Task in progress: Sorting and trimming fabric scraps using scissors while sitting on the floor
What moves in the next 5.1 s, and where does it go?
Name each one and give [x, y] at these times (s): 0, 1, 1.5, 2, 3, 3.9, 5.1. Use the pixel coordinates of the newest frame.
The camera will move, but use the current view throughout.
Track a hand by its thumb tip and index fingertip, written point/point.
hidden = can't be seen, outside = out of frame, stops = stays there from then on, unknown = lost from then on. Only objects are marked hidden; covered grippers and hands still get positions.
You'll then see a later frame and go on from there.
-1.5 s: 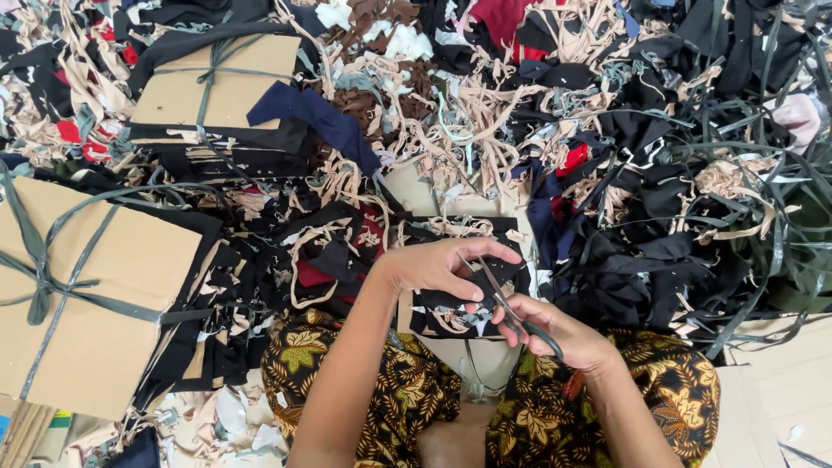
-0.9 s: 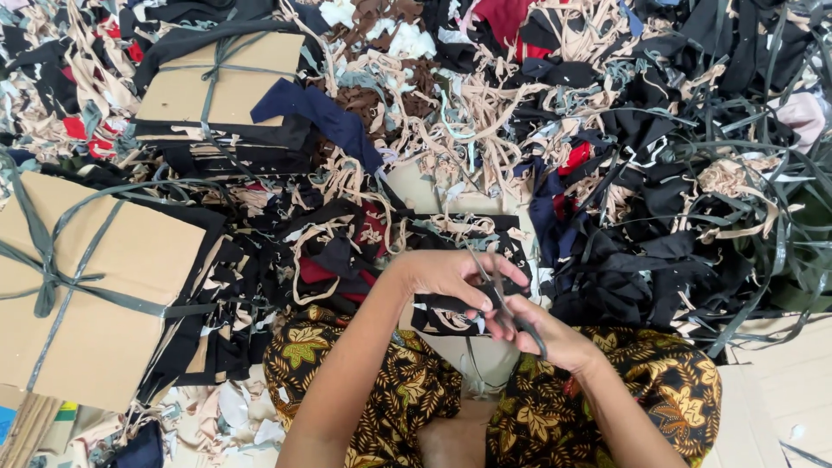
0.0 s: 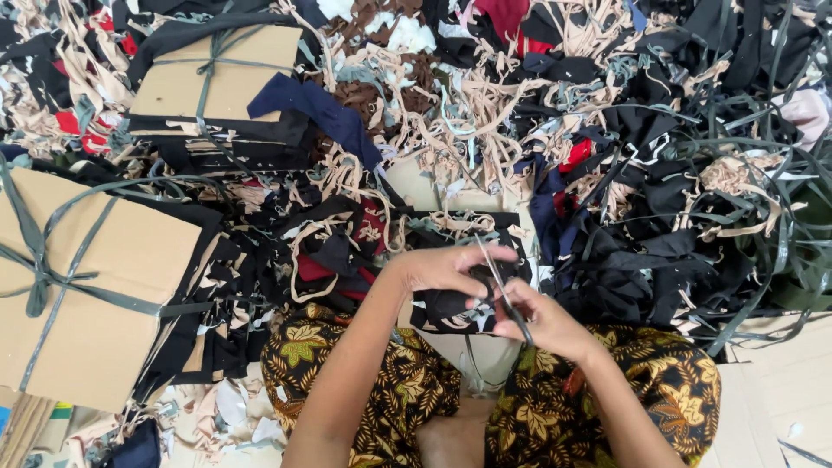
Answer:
black-handled scissors: [504, 296] [548, 277] [544, 284] stops
narrow black fabric strip: [462, 294] [413, 204] [340, 194] [414, 178] [503, 210] [472, 224] [456, 227]
left hand: [482, 296]/[511, 257] [366, 167]/[363, 126] [300, 168]/[292, 133] [393, 161]/[386, 125] [486, 193]/[489, 166] [419, 220]/[418, 215] [454, 256]/[450, 225]
right hand: [496, 331]/[495, 298] [562, 299]/[562, 287] [493, 233]/[494, 224] [495, 268]/[495, 252] [490, 245]/[495, 207] [522, 214]/[528, 209] [458, 251]/[465, 222]

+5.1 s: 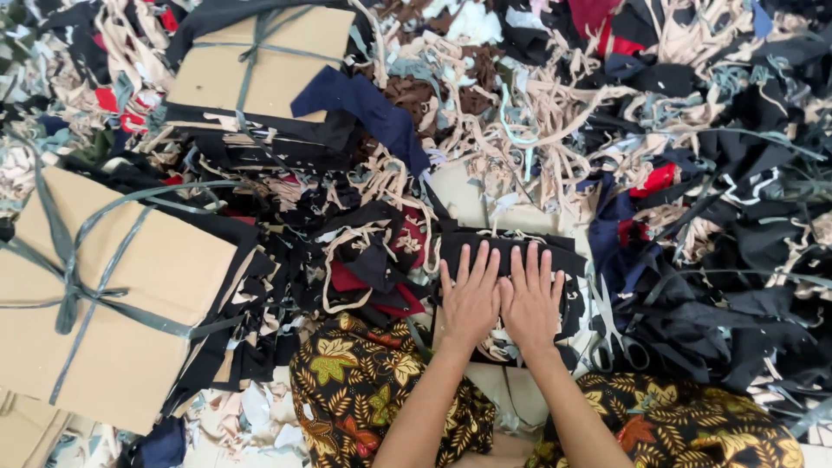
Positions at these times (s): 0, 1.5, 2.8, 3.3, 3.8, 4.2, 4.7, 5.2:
narrow black fabric strip: [506, 256] hidden [531, 261] [531, 261] [531, 261] [531, 261] hidden hidden
wide black fabric piece: hidden [443, 257] [514, 331] [522, 455] [532, 305] [522, 285] [518, 279] [518, 276]
maroon fabric scrap: [347, 277] [306, 235] [332, 253] stops
left hand: [498, 285]/[498, 250] [325, 257]/[291, 241] [472, 289]/[470, 311] [474, 455]/outside [432, 283]/[458, 267] [469, 279]/[469, 241] [500, 287]/[493, 251] [501, 278]/[498, 246]
right hand: [504, 279]/[515, 248] [437, 226]/[436, 230] [581, 389]/[569, 359] [569, 400]/[569, 395] [612, 334]/[601, 296] [590, 298]/[589, 276] [538, 292]/[544, 261] [521, 302]/[530, 268]

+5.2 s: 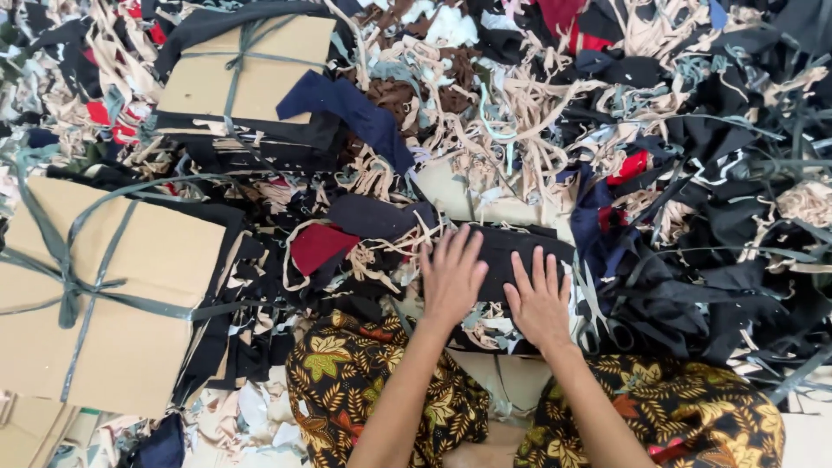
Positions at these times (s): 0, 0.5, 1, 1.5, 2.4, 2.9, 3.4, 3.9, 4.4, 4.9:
dark blue-grey fabric piece: [377, 217] [307, 207] [339, 217] [339, 217] [334, 218] [469, 276] [527, 326] [514, 355] [506, 350] [469, 337]
maroon fabric scrap: [320, 246] [289, 245] stops
left hand: [484, 264]/[480, 234] [356, 241]/[362, 214] [370, 265]/[372, 261] [330, 287]/[338, 280] [316, 240]/[305, 242] [479, 298]/[427, 253] [481, 316]/[499, 309] [486, 360]/[492, 341] [476, 333]/[469, 335] [471, 347]/[463, 325]
right hand: [505, 287]/[513, 255] [505, 285]/[514, 253] [504, 286]/[513, 255] [408, 305]/[400, 283] [344, 220]/[347, 214] [441, 229]/[441, 241] [583, 311]/[579, 320] [566, 357]/[558, 361] [557, 356]/[548, 363] [472, 355]/[457, 342]

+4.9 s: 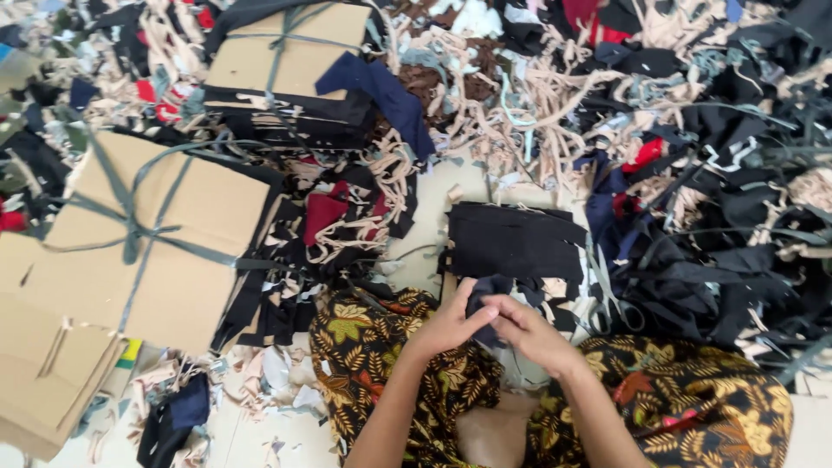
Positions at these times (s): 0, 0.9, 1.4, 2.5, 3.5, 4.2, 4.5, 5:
dark blue-grey fabric piece: [489, 302] [394, 259] [351, 239] stops
long black fabric scrap: hidden hidden hidden [708, 284] outside [716, 356] [698, 325] [807, 287]
left hand: [491, 307]/[483, 289] [368, 252]/[353, 230] [511, 274]/[512, 272] [713, 221]/[708, 216] [722, 269]/[695, 226] [731, 321]/[686, 292] [706, 302]/[676, 277] [755, 339]/[735, 305]
right hand: [492, 316]/[477, 304] [484, 308]/[470, 290] [546, 306]/[535, 294] [656, 312]/[670, 296] outside [723, 313]/[713, 274] [726, 244]/[721, 229] outside

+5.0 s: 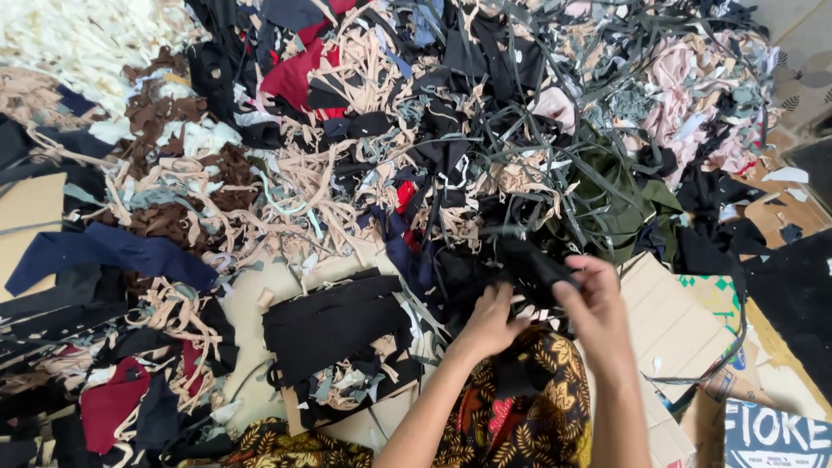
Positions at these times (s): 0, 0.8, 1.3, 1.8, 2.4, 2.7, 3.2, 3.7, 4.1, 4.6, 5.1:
long black fabric scrap: [530, 270] [452, 311] [424, 304] [418, 328] [459, 340] [462, 362] [392, 344] [381, 429] [357, 375] [357, 390] [387, 394]
left hand: [532, 321]/[513, 296] [416, 278]/[444, 275] [379, 306]/[402, 290] [360, 318]/[370, 313] [447, 325]/[461, 316] [453, 371]/[459, 355] [357, 313]/[370, 318] [350, 414]/[358, 435] [322, 387]/[337, 376] [312, 394]/[322, 379] [365, 405]/[373, 397]
right hand: [557, 288]/[573, 262] [466, 375]/[426, 356] [472, 337]/[457, 314] [457, 310]/[452, 303] [477, 413]/[463, 403] [473, 423]/[462, 425] [433, 357]/[444, 347] [434, 401]/[410, 410] [437, 306]/[425, 280] [447, 352]/[417, 316] [418, 412]/[399, 348]

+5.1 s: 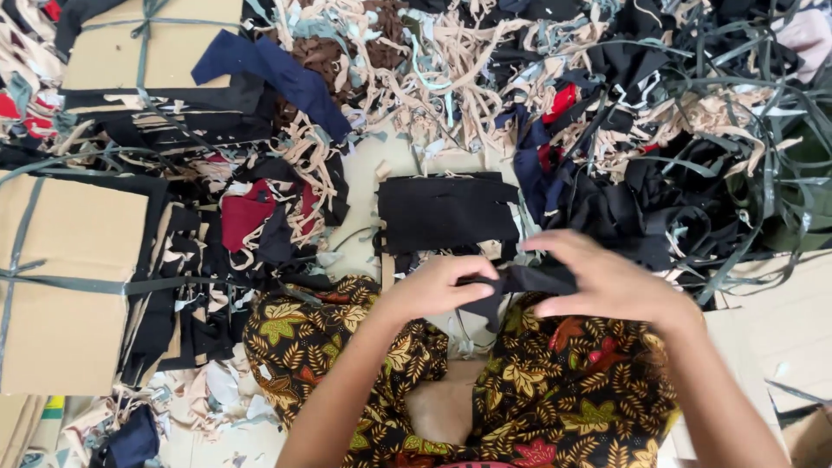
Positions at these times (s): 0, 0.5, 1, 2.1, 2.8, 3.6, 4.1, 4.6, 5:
black-handled scissors: [529, 230] [529, 230] [529, 230] [631, 210] [612, 256] [655, 168] [648, 298] [640, 286] [619, 286]
long black fabric scrap: [510, 286] [499, 291] [569, 358] [546, 270] [529, 248] [594, 232] [573, 238] [587, 263] [577, 264]
left hand: [485, 288]/[493, 285] [450, 266]/[465, 262] [554, 415]/[559, 413] [513, 256]/[512, 250] [507, 236]/[533, 210] [573, 246]/[577, 221] [580, 241]/[602, 214] [595, 270]/[629, 241] [583, 271]/[616, 245]
right hand: [543, 312]/[529, 250] [498, 286]/[503, 283] [553, 275]/[551, 282] [621, 252]/[607, 216] [608, 297]/[577, 275] [612, 189]/[616, 172] [634, 343]/[622, 335] [631, 323]/[594, 308] [604, 327]/[589, 309]

